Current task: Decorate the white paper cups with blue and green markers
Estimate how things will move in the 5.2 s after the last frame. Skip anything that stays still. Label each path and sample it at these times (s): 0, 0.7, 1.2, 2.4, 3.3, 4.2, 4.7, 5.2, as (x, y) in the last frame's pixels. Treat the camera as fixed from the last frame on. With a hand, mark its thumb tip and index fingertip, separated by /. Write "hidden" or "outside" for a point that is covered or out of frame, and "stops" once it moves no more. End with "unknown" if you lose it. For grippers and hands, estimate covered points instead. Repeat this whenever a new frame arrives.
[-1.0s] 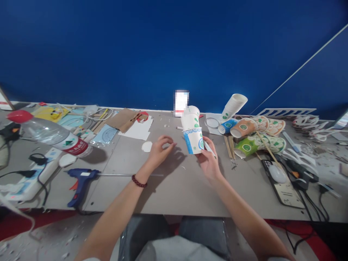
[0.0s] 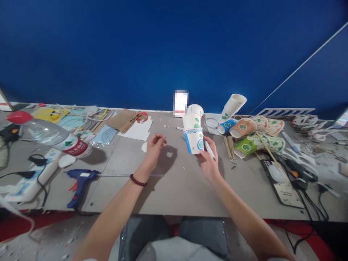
curved stack of paper cups with blue-colored end cup: (194, 130) (197, 130) (193, 130) (176, 137) (182, 141) stops
white marker with green end: (210, 151) (213, 151) (209, 151) (203, 157) (200, 159) stops
left hand: (166, 138)/(163, 139) (154, 132)/(149, 131) (157, 132)/(152, 129) (182, 150)/(174, 138) (187, 156)/(179, 142) (188, 157)/(178, 140) stops
right hand: (199, 150)/(202, 139) (203, 148)/(206, 139) (198, 150)/(202, 140) (197, 154)/(192, 145) (188, 154)/(191, 154) stops

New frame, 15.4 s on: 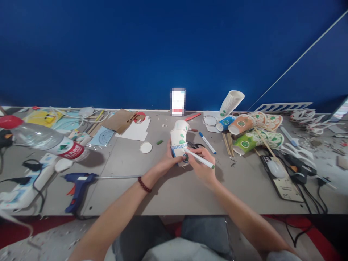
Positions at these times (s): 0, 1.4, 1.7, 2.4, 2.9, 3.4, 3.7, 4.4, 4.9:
right hand: (188, 154)/(190, 154) (189, 154)/(191, 154) (189, 154)/(190, 153) (190, 152)/(192, 153) (190, 153)/(192, 154) (189, 154)/(191, 154) (188, 153)/(191, 154) (197, 149)/(196, 148) (189, 154)/(184, 149)

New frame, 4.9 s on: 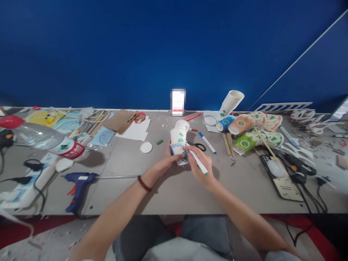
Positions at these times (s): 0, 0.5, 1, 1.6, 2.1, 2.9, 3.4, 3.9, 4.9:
white marker with green end: (198, 162) (201, 159) (207, 157) (204, 159) (206, 160) (197, 160) (205, 157) (204, 157) (221, 146)
right hand: (189, 154)/(184, 149) (193, 151)/(189, 146) (195, 151)/(197, 144) (195, 153)/(189, 148) (195, 152)/(192, 148) (192, 155)/(184, 148) (195, 151)/(195, 144) (192, 151)/(193, 145) (208, 140)/(211, 135)

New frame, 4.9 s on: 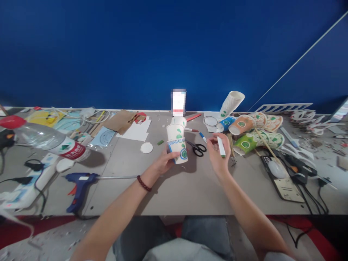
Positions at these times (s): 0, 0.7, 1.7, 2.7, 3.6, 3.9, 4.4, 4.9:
curved stack of paper cups with blue-colored end cup: (176, 138) (168, 132) (173, 137) (179, 142) stops
white marker with green end: (221, 146) (251, 137) (210, 147) (200, 160) (205, 154) (201, 156) stops
left hand: (181, 153)/(181, 140) (163, 144)/(172, 133) (179, 150)/(176, 141) (186, 156)/(181, 143) stops
right hand: (209, 141)/(212, 136) (237, 129)/(244, 129) (203, 145)/(201, 139) (188, 155)/(189, 155) (194, 150)/(196, 150) (190, 152)/(192, 152) stops

